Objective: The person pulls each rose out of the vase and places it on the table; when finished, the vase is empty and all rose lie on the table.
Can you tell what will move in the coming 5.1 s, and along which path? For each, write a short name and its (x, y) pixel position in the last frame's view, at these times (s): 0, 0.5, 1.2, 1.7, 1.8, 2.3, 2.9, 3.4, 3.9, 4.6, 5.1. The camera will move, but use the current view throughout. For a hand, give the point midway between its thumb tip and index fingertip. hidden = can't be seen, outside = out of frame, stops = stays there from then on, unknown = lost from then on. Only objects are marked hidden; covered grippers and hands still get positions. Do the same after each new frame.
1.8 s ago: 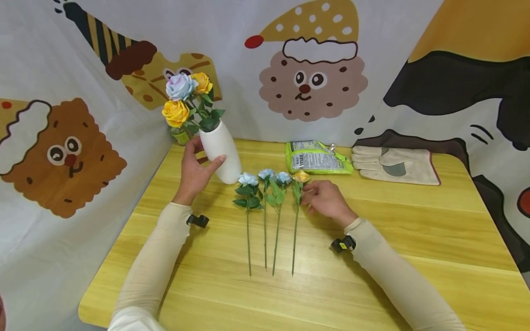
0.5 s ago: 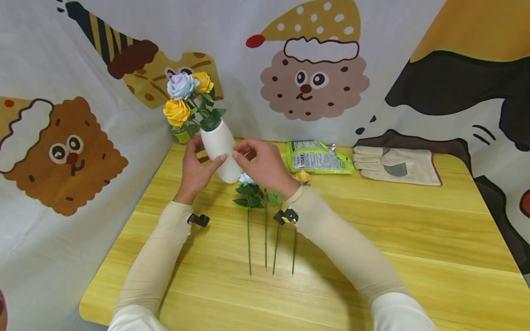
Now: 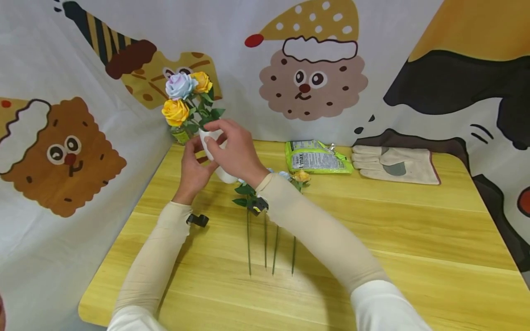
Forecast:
yellow rose: (175, 112) (176, 112) (188, 110) (225, 88) (226, 84) (271, 71) (324, 84) (356, 98) (356, 103) (343, 142) (332, 163)
right hand: (206, 134) (197, 125) (202, 125) (219, 109) (222, 106) (248, 93) (288, 98) (316, 107) (326, 124) (331, 164) (330, 189)

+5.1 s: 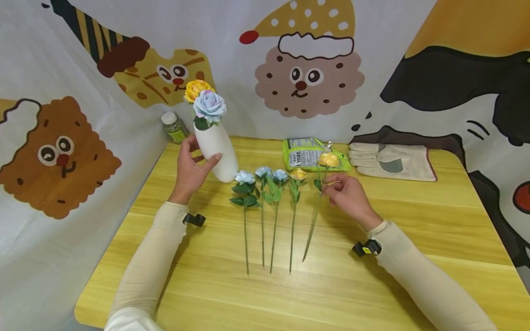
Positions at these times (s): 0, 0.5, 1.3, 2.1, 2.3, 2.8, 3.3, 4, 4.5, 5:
yellow rose: (329, 161) (319, 174) (315, 177) stops
pale blue rose: (210, 106) (210, 106) (210, 106) (210, 106) (210, 106) (210, 106) (210, 106) (210, 106) (208, 103) (216, 92)
right hand: (326, 187) (321, 197) (319, 195) (297, 176) (288, 171) (261, 155) (227, 143) (213, 123) (210, 116) (215, 104)

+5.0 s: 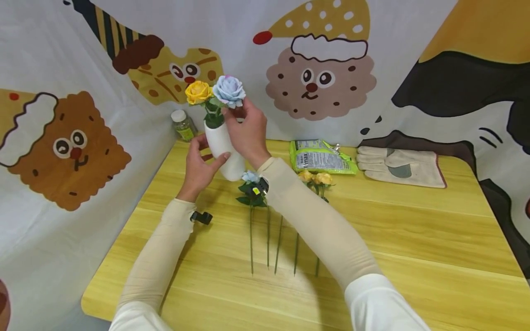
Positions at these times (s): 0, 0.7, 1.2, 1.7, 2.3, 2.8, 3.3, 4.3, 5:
pale blue rose: (229, 91) (261, 70) (309, 74) (342, 86) (370, 103) (360, 121) (351, 150) (343, 179) (343, 180)
right hand: (227, 103) (249, 86) (285, 83) (316, 89) (344, 109) (343, 138) (347, 166) (347, 197) (349, 191)

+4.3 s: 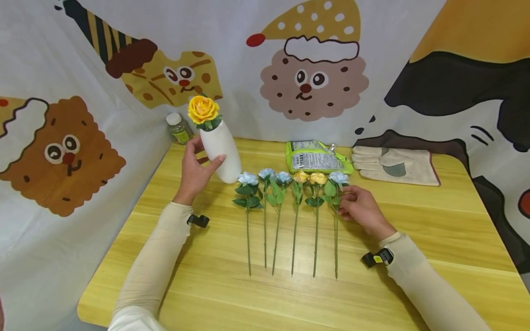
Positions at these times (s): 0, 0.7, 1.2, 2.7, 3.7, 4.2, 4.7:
yellow rose: (203, 110) (203, 110) (203, 110) (203, 110) (203, 108) (203, 105) (226, 94)
right hand: (343, 197) (344, 191) (338, 180) (256, 142) (209, 127) (207, 122) (218, 111)

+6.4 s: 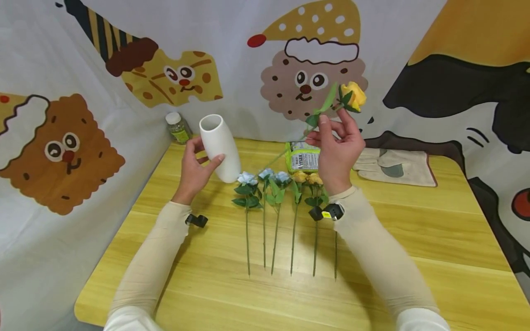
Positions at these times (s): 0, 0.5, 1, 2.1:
yellow rose: (352, 97) (355, 128) (360, 155) (355, 180)
right hand: (328, 111) (344, 144) (357, 171) (358, 197)

